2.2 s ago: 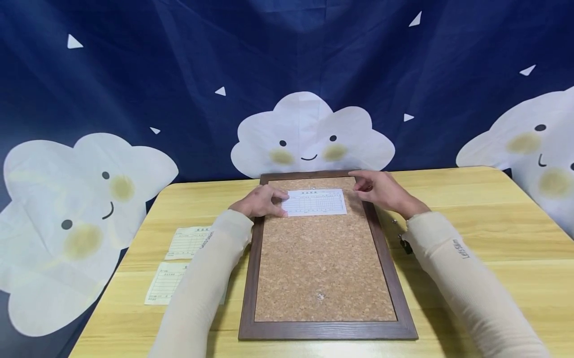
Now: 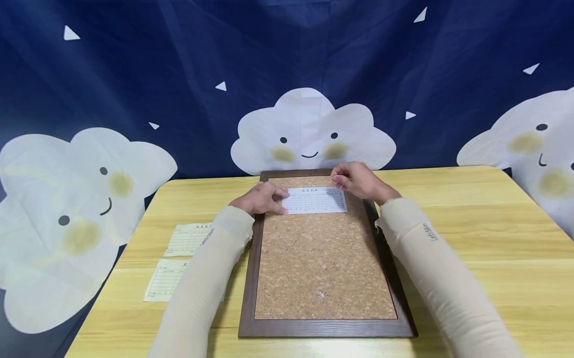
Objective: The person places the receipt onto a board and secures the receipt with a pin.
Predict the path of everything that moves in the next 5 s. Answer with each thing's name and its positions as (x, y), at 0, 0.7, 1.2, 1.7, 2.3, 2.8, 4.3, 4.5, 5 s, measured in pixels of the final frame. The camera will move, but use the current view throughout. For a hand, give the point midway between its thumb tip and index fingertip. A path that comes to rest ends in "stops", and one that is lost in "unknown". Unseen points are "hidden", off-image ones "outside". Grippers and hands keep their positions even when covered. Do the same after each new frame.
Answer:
small metal push pin: (334, 181) (329, 181) (328, 179) (323, 180) (316, 185) stops
right hand: (334, 180) (328, 176) (326, 172) (321, 172) (315, 177) (314, 182) (312, 188) stops

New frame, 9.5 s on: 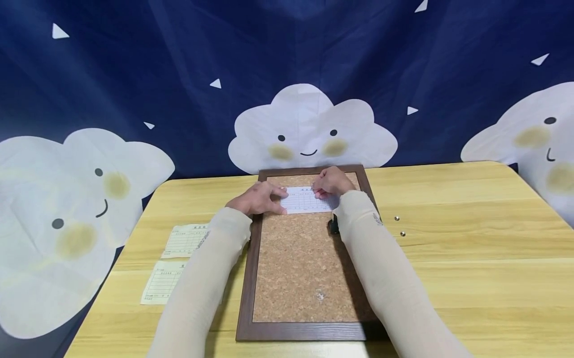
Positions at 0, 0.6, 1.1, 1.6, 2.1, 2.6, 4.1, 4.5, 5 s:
right hand: (313, 188) (314, 187) (315, 188) (316, 189) (315, 188) (314, 188) (327, 190) (332, 190) (339, 191)

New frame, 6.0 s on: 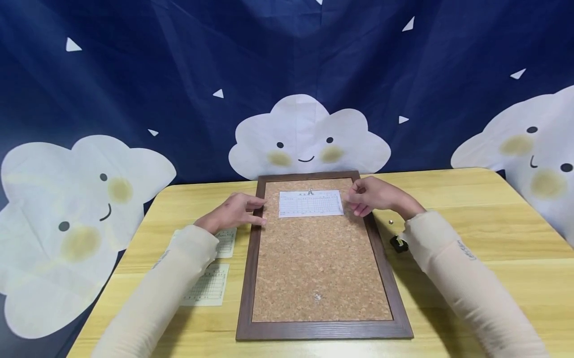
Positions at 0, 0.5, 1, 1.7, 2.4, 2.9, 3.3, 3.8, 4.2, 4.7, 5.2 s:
left hand: (264, 212) (257, 216) (251, 217) (245, 220) (234, 223) (221, 228) (211, 233) (202, 235) (194, 235) (184, 236) (175, 237)
right hand: (348, 200) (357, 203) (368, 205) (374, 212) (379, 219) (383, 224) (381, 229) (380, 239) (379, 245) stops

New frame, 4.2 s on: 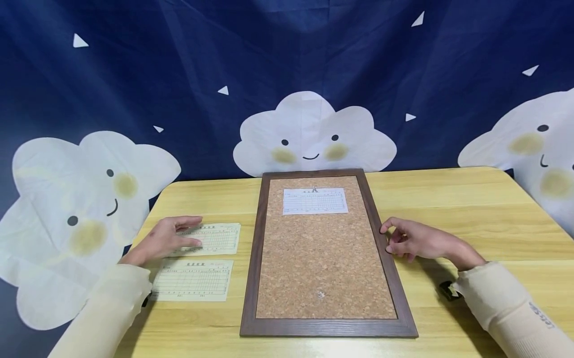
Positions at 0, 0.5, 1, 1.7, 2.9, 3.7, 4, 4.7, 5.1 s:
pale yellow paper receipt: (205, 239) (205, 239) (205, 239) (205, 239) (207, 236) (210, 234) (210, 230) (217, 221) (222, 219)
left hand: (199, 232) (189, 232) (180, 233) (183, 235) (182, 231) (183, 226) (182, 222) (185, 213) (190, 211)

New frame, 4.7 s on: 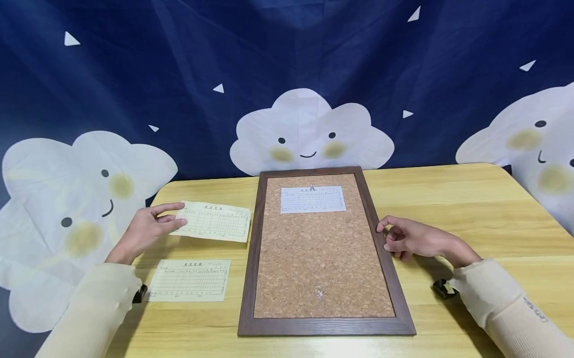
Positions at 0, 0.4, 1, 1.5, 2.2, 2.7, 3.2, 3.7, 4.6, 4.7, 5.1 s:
pale yellow paper receipt: (213, 222) (218, 219) (225, 218) (231, 216) (242, 219) (249, 221) (258, 222) (265, 223) (281, 226) (282, 226) (290, 226)
left hand: (181, 213) (186, 211) (193, 210) (199, 209) (211, 210) (219, 213) (228, 215) (235, 216) (251, 218) (253, 218) (259, 218)

